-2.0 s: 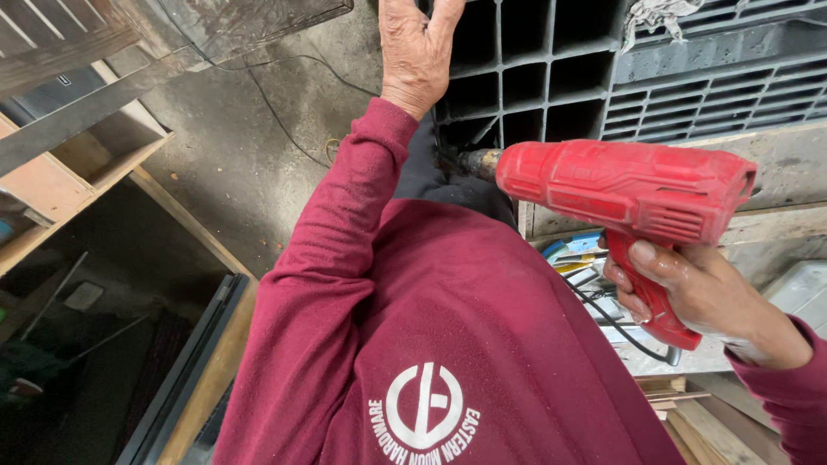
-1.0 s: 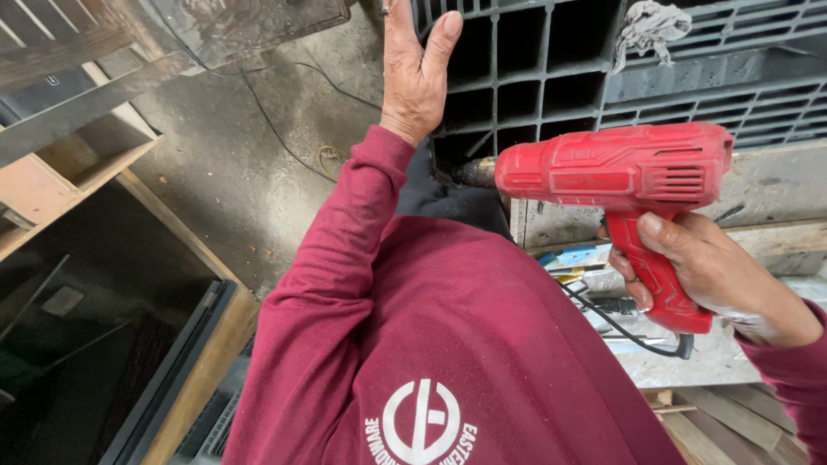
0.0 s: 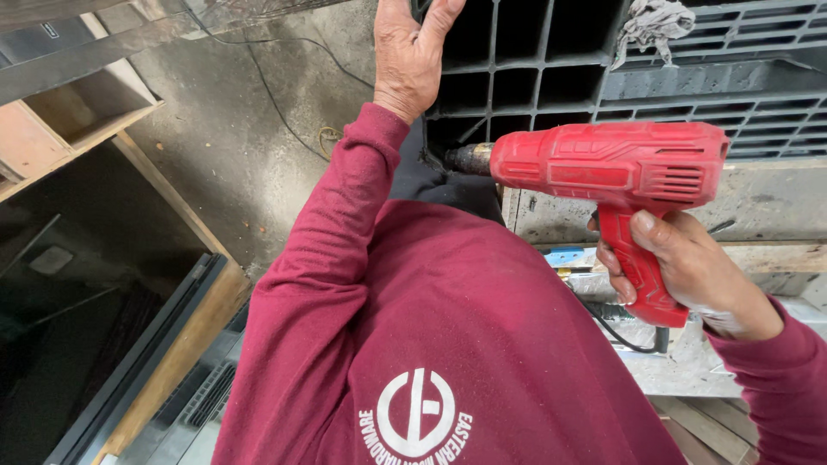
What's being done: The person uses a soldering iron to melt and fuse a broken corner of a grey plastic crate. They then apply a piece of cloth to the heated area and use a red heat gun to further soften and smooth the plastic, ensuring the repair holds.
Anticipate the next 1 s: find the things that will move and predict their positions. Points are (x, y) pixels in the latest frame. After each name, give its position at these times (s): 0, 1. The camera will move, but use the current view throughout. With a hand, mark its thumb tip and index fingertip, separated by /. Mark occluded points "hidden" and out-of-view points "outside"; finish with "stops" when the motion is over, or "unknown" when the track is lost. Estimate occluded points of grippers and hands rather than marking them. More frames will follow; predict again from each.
red heat gun: (615, 176) (602, 158)
right hand: (640, 211)/(603, 230) (623, 201)/(589, 203)

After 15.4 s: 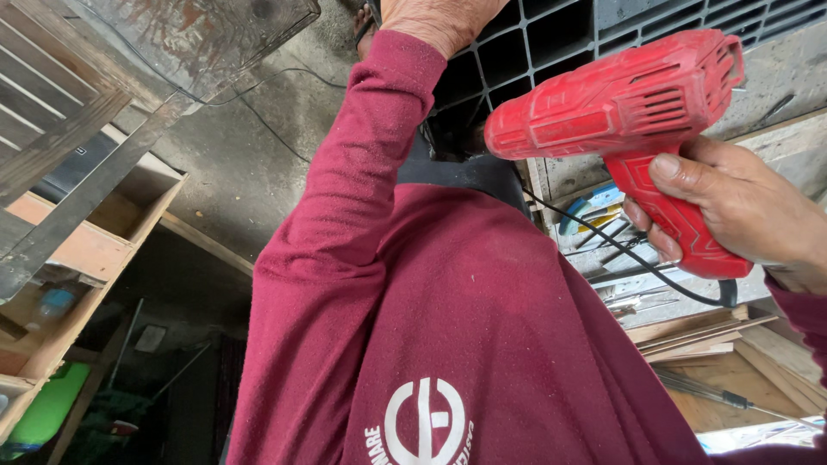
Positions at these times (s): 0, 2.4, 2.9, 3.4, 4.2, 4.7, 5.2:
red heat gun: (623, 123) (628, 82) (645, 77) (618, 101) (599, 207) (602, 196) (627, 184)
right hand: (660, 159)/(628, 183) (674, 127)/(627, 129) (696, 120)/(644, 120) (660, 150)/(621, 155) (582, 319)/(602, 223) (548, 313)/(583, 236) (585, 292)/(616, 225)

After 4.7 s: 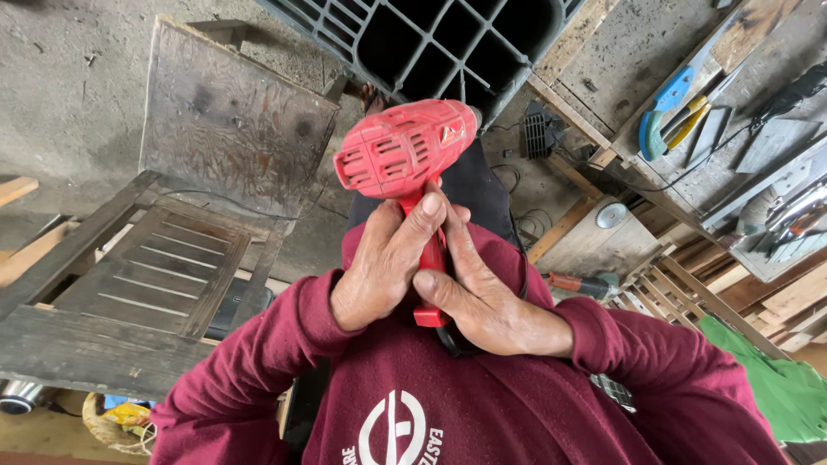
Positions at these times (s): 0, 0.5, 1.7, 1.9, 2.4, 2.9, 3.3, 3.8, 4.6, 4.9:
red heat gun: (413, 161) (420, 144) (408, 127) (413, 129) (439, 120) (460, 111) (461, 113) (462, 118) stops
left hand: (428, 200)/(447, 203) (439, 188)/(456, 216) (426, 170)/(437, 147) (430, 175)/(441, 150) (460, 164)/(464, 165) (483, 155)/(473, 187) (484, 154)/(474, 181) (480, 163)/(473, 195) (482, 161)/(480, 186) (485, 164)/(483, 186)
right hand: (426, 278)/(438, 201) (480, 253)/(493, 185) (474, 197)/(472, 182) (474, 195)/(472, 180) (473, 194)/(471, 178) (471, 192)/(467, 177) (471, 192)/(468, 177) (471, 189)/(469, 173) stops

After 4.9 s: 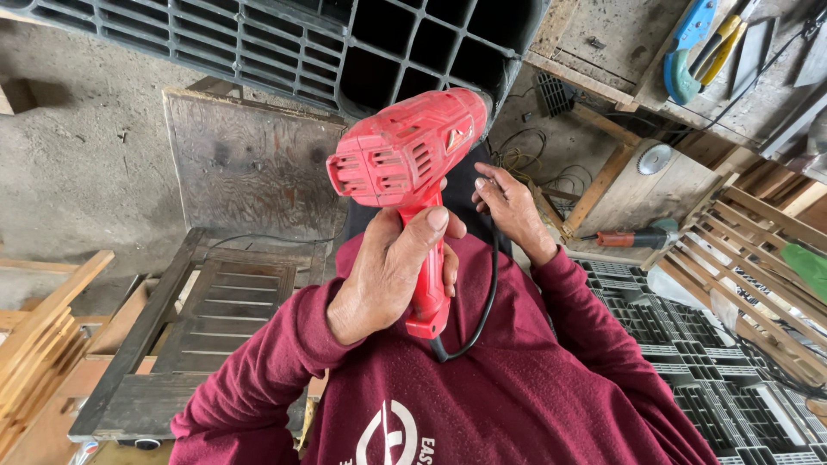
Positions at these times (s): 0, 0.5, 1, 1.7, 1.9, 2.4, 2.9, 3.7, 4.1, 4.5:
red heat gun: (413, 161) (428, 156) (430, 146) (424, 149) (424, 149) (419, 149) (415, 152) (407, 162) (401, 158) (406, 145)
left hand: (435, 210)/(451, 218) (452, 207)/(467, 219) (457, 198)/(467, 201) (436, 197)/(453, 173) (434, 200)/(455, 173) (432, 200)/(450, 171) (427, 199)/(447, 170) (415, 197)/(443, 171) (404, 195)/(438, 168) (411, 178)/(445, 156)
right hand: (480, 184)/(477, 166) (481, 181)/(476, 164) (492, 155)/(487, 132) (490, 156)/(486, 139) (491, 155)/(487, 138) (489, 154)/(485, 137) (488, 152)/(484, 135) (488, 147)/(487, 138) (502, 131)/(497, 120) outside

